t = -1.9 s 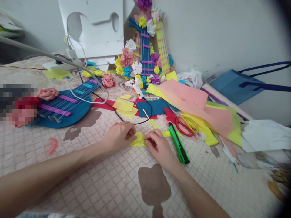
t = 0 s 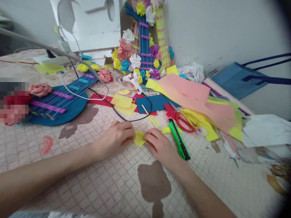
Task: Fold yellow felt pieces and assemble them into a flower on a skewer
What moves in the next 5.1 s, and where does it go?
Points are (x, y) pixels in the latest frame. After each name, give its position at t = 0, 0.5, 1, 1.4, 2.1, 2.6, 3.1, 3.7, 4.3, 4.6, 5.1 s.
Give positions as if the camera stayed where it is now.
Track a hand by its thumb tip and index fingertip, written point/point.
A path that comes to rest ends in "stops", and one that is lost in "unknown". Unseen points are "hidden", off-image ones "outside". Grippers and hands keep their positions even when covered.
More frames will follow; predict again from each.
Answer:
left hand: (131, 137)/(132, 140) (130, 139)/(133, 142) (132, 140)/(133, 142) (133, 140)/(133, 140) (132, 137)/(132, 140) (131, 135)/(132, 139) (131, 136)/(131, 139) (129, 136)/(137, 126) (130, 135)/(136, 135) stops
right hand: (146, 141)/(142, 142) (146, 144)/(142, 147) (147, 141)/(145, 144) (147, 141)/(146, 143) (147, 140)/(147, 142) (146, 140)/(147, 143) (146, 141)/(146, 142) (146, 140)/(145, 130) (146, 142)/(142, 136) (143, 139)/(142, 137) (145, 144)/(142, 140)

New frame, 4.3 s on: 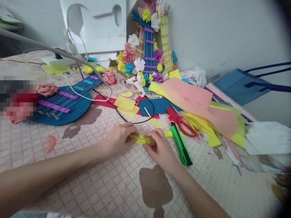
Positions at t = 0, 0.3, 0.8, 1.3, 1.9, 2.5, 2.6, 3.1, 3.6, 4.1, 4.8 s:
yellow felt piece: (142, 140) (142, 139) (142, 140) (140, 138) (142, 137) (141, 136) (141, 136) (138, 134) (141, 137) (144, 134) (142, 136)
left hand: (133, 138)/(138, 138) (137, 139)/(137, 138) (136, 137)/(138, 137) (138, 139)/(139, 140) (135, 133)/(135, 136) (134, 133)/(135, 135) (135, 132)/(136, 134) (141, 138)/(141, 134) (143, 137)/(141, 139) (141, 132)/(141, 134) (141, 135)/(143, 135)
right hand: (148, 145)/(144, 139) (145, 142)/(145, 140) (147, 147)/(145, 143) (148, 142)/(144, 144) (149, 137)/(149, 140) (149, 135)/(148, 137) (149, 135)/(147, 136) (148, 137)/(148, 139) (142, 141)/(144, 141) (156, 129)/(148, 137) (146, 139)/(147, 140)

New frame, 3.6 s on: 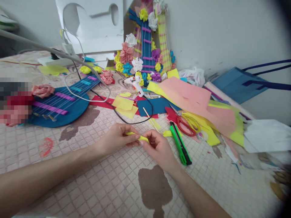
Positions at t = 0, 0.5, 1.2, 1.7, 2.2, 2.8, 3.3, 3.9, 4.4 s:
left hand: (141, 138)/(139, 140) (140, 132)/(140, 134) (139, 135)/(142, 136) (141, 138)/(140, 137) (140, 133)/(137, 135) (140, 137)/(137, 135) (142, 140)/(140, 137) (139, 136)/(136, 141) (137, 132)/(133, 139)
right hand: (141, 142)/(143, 142) (154, 129)/(147, 137) (145, 139)/(145, 141) (146, 139)/(148, 141) (143, 141)/(144, 142) (146, 141)/(147, 129) (147, 141)/(145, 144) (144, 138)/(143, 138) (146, 137)/(147, 142)

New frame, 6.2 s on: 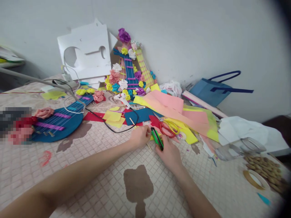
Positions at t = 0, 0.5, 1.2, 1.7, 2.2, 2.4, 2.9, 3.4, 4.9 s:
yellow felt piece: (112, 116) (116, 117) (123, 144) (122, 142) (122, 142) (125, 139) (123, 140) stops
left hand: (148, 135)/(149, 134) (114, 123)/(117, 121) (115, 151)/(117, 155) (114, 147)/(118, 146) (120, 152)/(125, 137) (120, 148)/(123, 149) (117, 146)/(119, 148) (117, 145)/(119, 148) (117, 144)/(117, 146)
right hand: (159, 145)/(159, 139) (143, 142)/(141, 136) (129, 153)/(123, 145) (130, 148)/(127, 151) (130, 148)/(128, 150) (131, 149)/(127, 148) (133, 151)/(129, 147) (141, 136)/(138, 137) (129, 147)/(127, 148)

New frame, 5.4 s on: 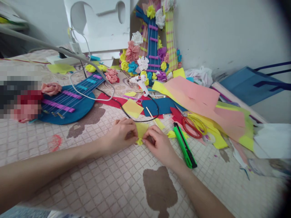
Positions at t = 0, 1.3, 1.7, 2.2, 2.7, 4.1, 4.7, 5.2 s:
left hand: (135, 137)/(134, 138) (135, 137)/(133, 138) (134, 137)/(134, 138) (134, 137)/(133, 139) (134, 137)/(133, 139) (136, 151)/(136, 140) (135, 138)/(136, 137) (134, 138)/(134, 139)
right hand: (146, 141)/(145, 142) (146, 141)/(146, 142) (146, 141)/(146, 142) (146, 141)/(145, 142) (145, 140)/(145, 142) (142, 149)/(143, 142) (145, 142)/(144, 139) (145, 139)/(145, 141)

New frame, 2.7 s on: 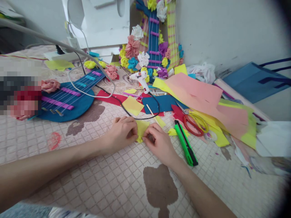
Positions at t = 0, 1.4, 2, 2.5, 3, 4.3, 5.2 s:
left hand: (134, 135)/(133, 137) (137, 149)/(136, 137) (135, 136)/(136, 135) (134, 135)/(134, 136) (136, 135)/(136, 135) (136, 135)/(140, 137) (138, 140)/(140, 135)
right hand: (146, 138)/(146, 139) (143, 146)/(143, 139) (146, 139)/(144, 136) (146, 136)/(145, 138) (145, 137)/(143, 138) (140, 140)/(143, 138) (152, 136)/(147, 135)

